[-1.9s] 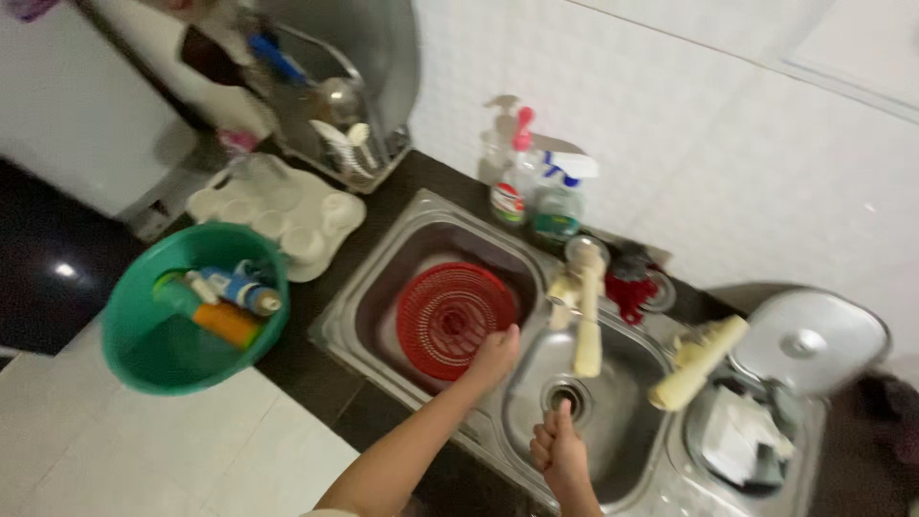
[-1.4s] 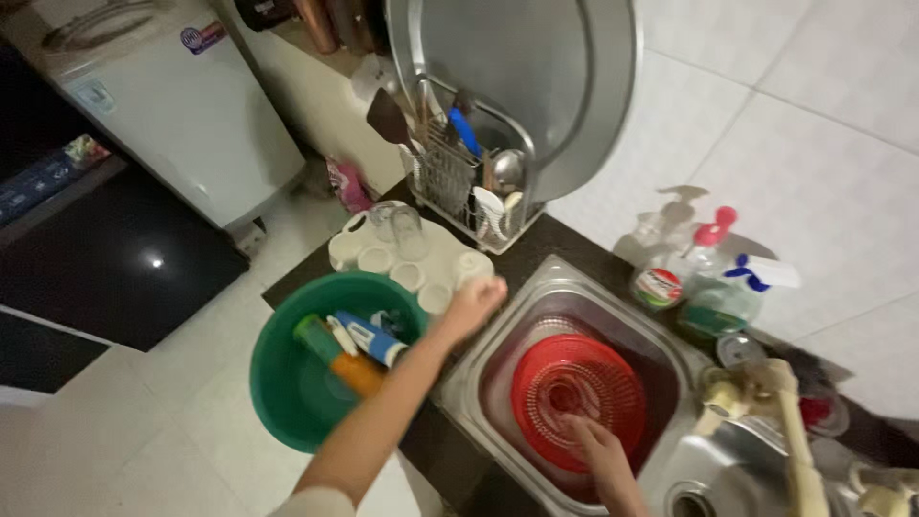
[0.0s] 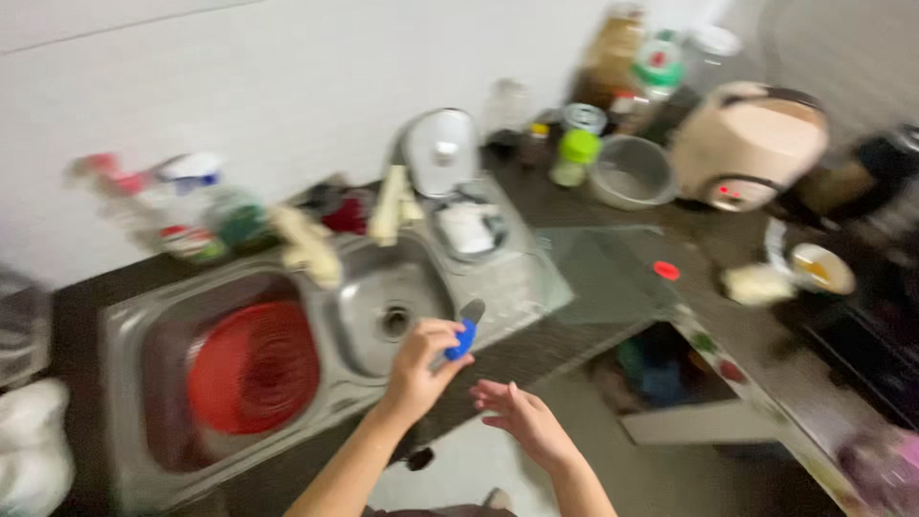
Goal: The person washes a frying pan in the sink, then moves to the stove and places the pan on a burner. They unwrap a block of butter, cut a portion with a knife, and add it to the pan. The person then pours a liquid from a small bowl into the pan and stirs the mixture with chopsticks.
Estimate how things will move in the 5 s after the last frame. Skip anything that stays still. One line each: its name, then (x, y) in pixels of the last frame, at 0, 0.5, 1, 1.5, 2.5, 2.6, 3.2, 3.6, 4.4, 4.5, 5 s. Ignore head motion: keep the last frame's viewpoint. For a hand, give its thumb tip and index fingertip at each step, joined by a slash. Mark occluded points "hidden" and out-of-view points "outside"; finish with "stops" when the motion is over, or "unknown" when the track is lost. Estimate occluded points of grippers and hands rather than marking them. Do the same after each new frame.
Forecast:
kitchen knife with blue handle: (464, 332) (672, 303) (666, 239) (688, 221) stops
pale yellow block of butter: (757, 284) (757, 284) (757, 284) (757, 284) (730, 268) (735, 268) (750, 263) (773, 257) (712, 266) stops
clear plastic bag: (761, 279) (761, 279) (761, 279) (761, 279) (733, 264) (737, 265) (754, 261) (778, 254) (721, 260) (716, 262) (712, 272)
left hand: (470, 355)/(453, 340) (661, 388)/(665, 372) (690, 255)/(691, 250) (742, 247)/(741, 242) (726, 229)/(725, 227) (730, 232)/(730, 224) (751, 223)/(751, 216) (767, 222)/(770, 215) (695, 250)/(700, 243) (686, 253)/(693, 243) (679, 264)/(678, 260)
right hand: (512, 384)/(482, 384) (669, 343)/(663, 331) (676, 282)/(676, 259) (749, 288)/(746, 288) (775, 279)/(776, 280) (774, 279)/(777, 275) (803, 265)/(795, 268) (845, 253)/(846, 237) (722, 271)/(732, 247) (721, 275)/(727, 249) (723, 271)/(719, 241)

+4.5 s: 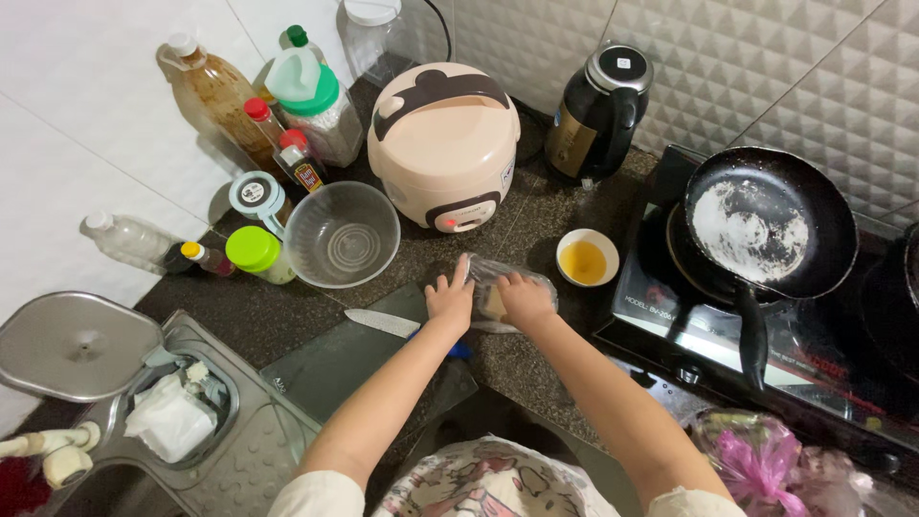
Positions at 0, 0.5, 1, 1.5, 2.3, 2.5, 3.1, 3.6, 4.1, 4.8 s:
pale yellow block of butter: (504, 302) (505, 305) (512, 299) (518, 301) (528, 299) (528, 297) (527, 301) (546, 311) stops
clear plastic bag: (508, 292) (512, 300) (520, 297) (516, 294) (526, 295) (528, 295) (526, 300) (528, 305) (517, 302) (519, 305)
left hand: (462, 308)/(472, 285) (473, 308)/(474, 301) (483, 298)/(485, 296) (495, 290)/(483, 288) (494, 288)/(489, 283) (500, 291)/(495, 288) (497, 298)/(493, 289) (506, 300)/(503, 288) (485, 289)/(482, 279) (500, 288)/(496, 283)
right hand: (505, 321)/(503, 284) (500, 322)/(484, 287) (505, 318)/(501, 281) (507, 317)/(509, 287) (518, 320)/(519, 277) (518, 318)/(524, 276) (520, 322)/(530, 278) (531, 332)/(546, 287) (532, 327)/(549, 291) (535, 326)/(545, 288)

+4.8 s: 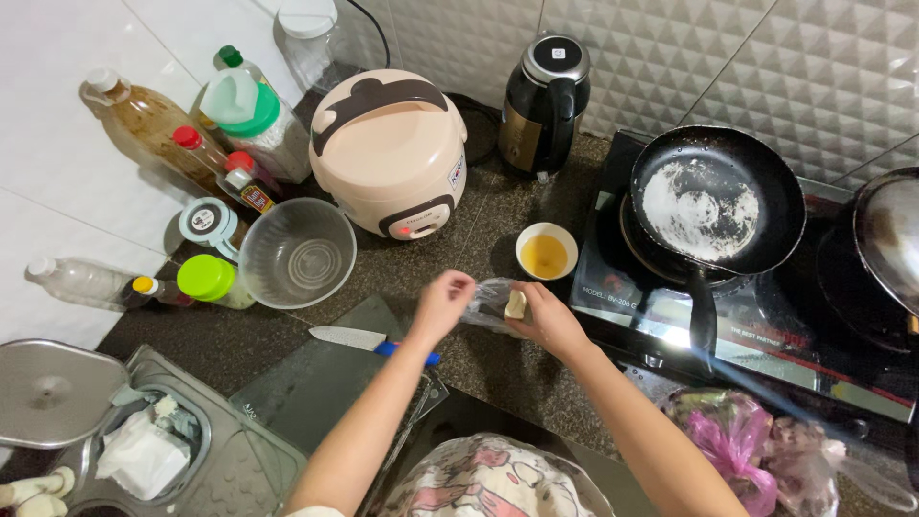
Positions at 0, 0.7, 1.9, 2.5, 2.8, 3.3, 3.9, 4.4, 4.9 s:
kitchen knife with blue handle: (375, 342) (375, 342) (375, 342) (349, 355) (352, 350) (378, 365) (323, 434) (270, 471) (265, 470)
pale yellow block of butter: (517, 304) (504, 306) (416, 317) (324, 394) (336, 391) (341, 381) (321, 400) stops
left hand: (473, 290)/(469, 285) (506, 308)/(506, 299) (401, 317)/(412, 309) (307, 398)/(315, 389) (322, 393)/(328, 383) (324, 385)/(314, 376) (310, 435)/(280, 402) (304, 437)/(277, 406) (302, 434)/(279, 409)
right hand: (508, 323)/(514, 284) (516, 337)/(523, 288) (505, 331)/(507, 326) (391, 376)/(382, 351) (389, 365)/(385, 342) (410, 389)/(412, 368) (350, 474)/(357, 441) (310, 499)/(303, 470) (305, 496)/(299, 467)

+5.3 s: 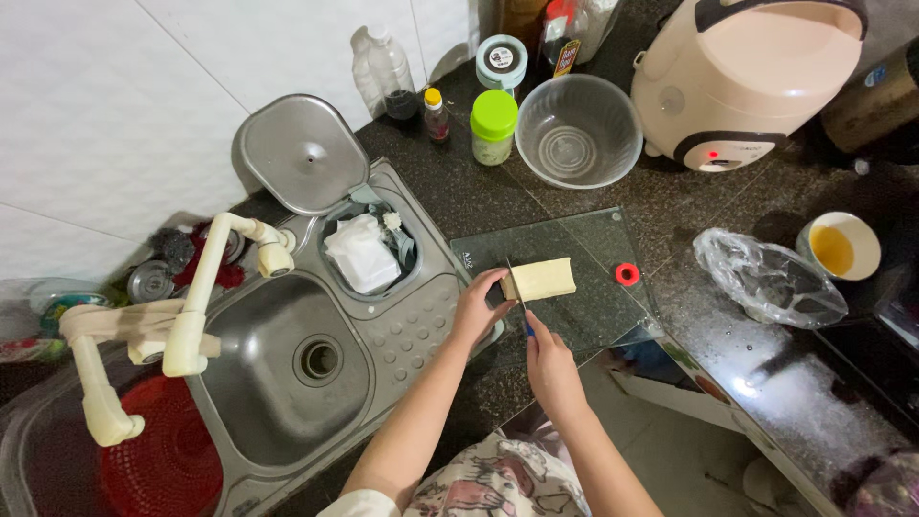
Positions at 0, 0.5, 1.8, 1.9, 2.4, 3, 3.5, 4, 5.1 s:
kitchen knife with blue handle: (521, 304) (526, 330) (535, 304) (531, 303) (557, 372) (544, 316) (540, 306) (562, 366) (548, 307)
left hand: (514, 302)/(505, 270) (515, 302)/(505, 270) (520, 301)/(510, 268) (517, 304)/(512, 270) (522, 304)/(511, 266) (530, 306)/(518, 264) (528, 303)/(521, 270) (532, 304)/(520, 265) (536, 300)/(528, 269)
right hand: (531, 339)/(531, 312) (536, 375)/(539, 346) (544, 349)/(546, 319) (542, 343)/(542, 313) (570, 426)/(572, 392) (554, 359)/(558, 332) (548, 340)/(551, 313) (571, 414)/(575, 386) (555, 339)/(558, 312)

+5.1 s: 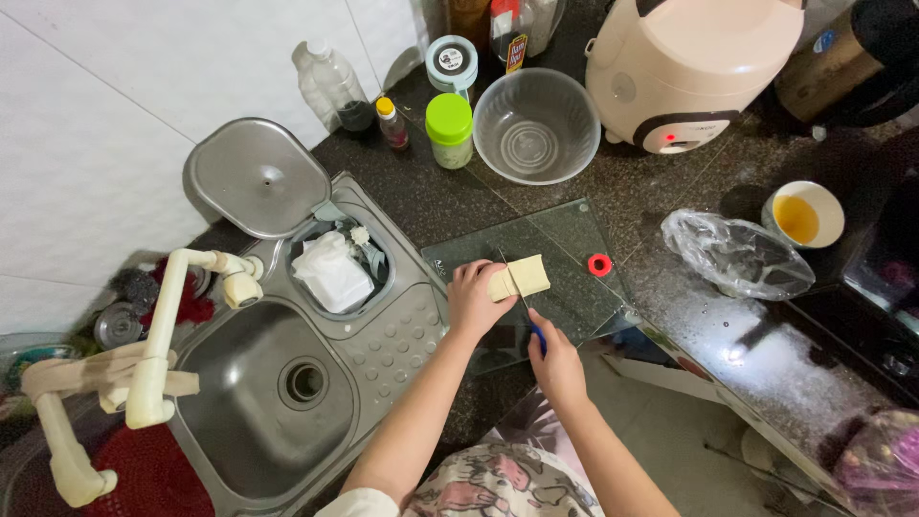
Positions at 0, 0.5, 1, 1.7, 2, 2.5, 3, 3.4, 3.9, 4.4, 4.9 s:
kitchen knife with blue handle: (523, 304) (564, 370) (531, 308) (552, 364) (543, 322) (534, 310) (560, 369) (552, 315) (546, 305) (545, 308) (563, 344)
left hand: (513, 299)/(501, 268) (518, 305)/(502, 258) (518, 300)/(502, 267) (519, 301)/(509, 257) (522, 303)/(508, 264) (521, 298)/(517, 262) (526, 304)/(529, 256) (528, 301)/(517, 260) (527, 299)/(516, 265) (530, 296)/(536, 255) (532, 297)/(549, 283)
right hand: (533, 335)/(533, 309) (574, 412)/(579, 385) (543, 351)/(546, 323) (564, 409)/(569, 382) (555, 370)/(558, 341) (540, 343)/(543, 316) (578, 420)/(581, 389) (560, 357)/(565, 329) (554, 345)/(557, 317) (548, 333)/(551, 306) (575, 387)/(577, 357)

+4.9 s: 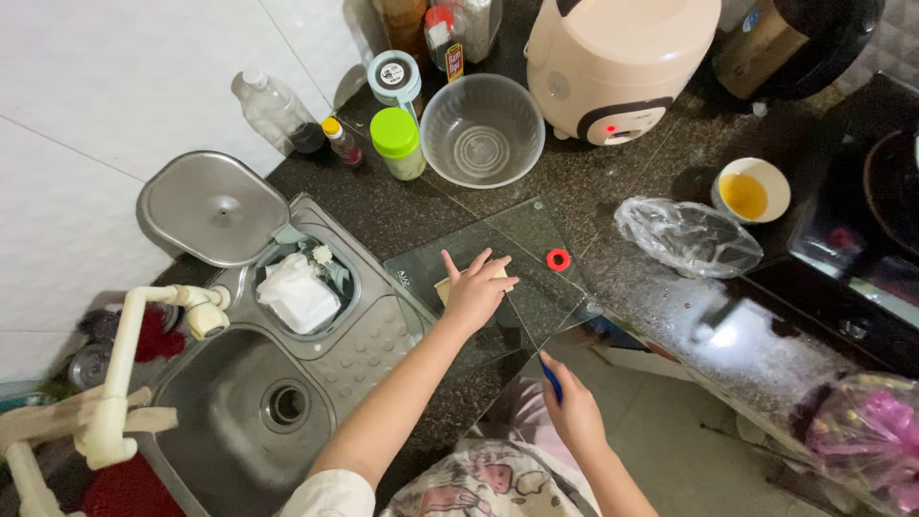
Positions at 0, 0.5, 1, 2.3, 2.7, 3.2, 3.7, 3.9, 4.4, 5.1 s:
kitchen knife with blue handle: (531, 342) (608, 311) (521, 274) (493, 276) (506, 271) (520, 268) (534, 264) (537, 265) (543, 266) (624, 225)
left hand: (501, 298)/(516, 283) (511, 297)/(511, 252) (443, 305)/(428, 296) (500, 317)/(457, 271) (504, 309)/(482, 256) (526, 299)/(516, 249) (533, 296)/(523, 258) (532, 295)/(524, 258) (534, 296)/(527, 267) (529, 310)/(523, 272)
right hand: (545, 384)/(546, 354) (631, 350)/(632, 326) (553, 277)/(532, 263) (515, 270)/(500, 266) (536, 267)/(516, 261) (551, 262)/(532, 255) (570, 261)/(546, 252) (574, 262)/(551, 254) (576, 263)/(554, 257) (662, 222)/(639, 212)

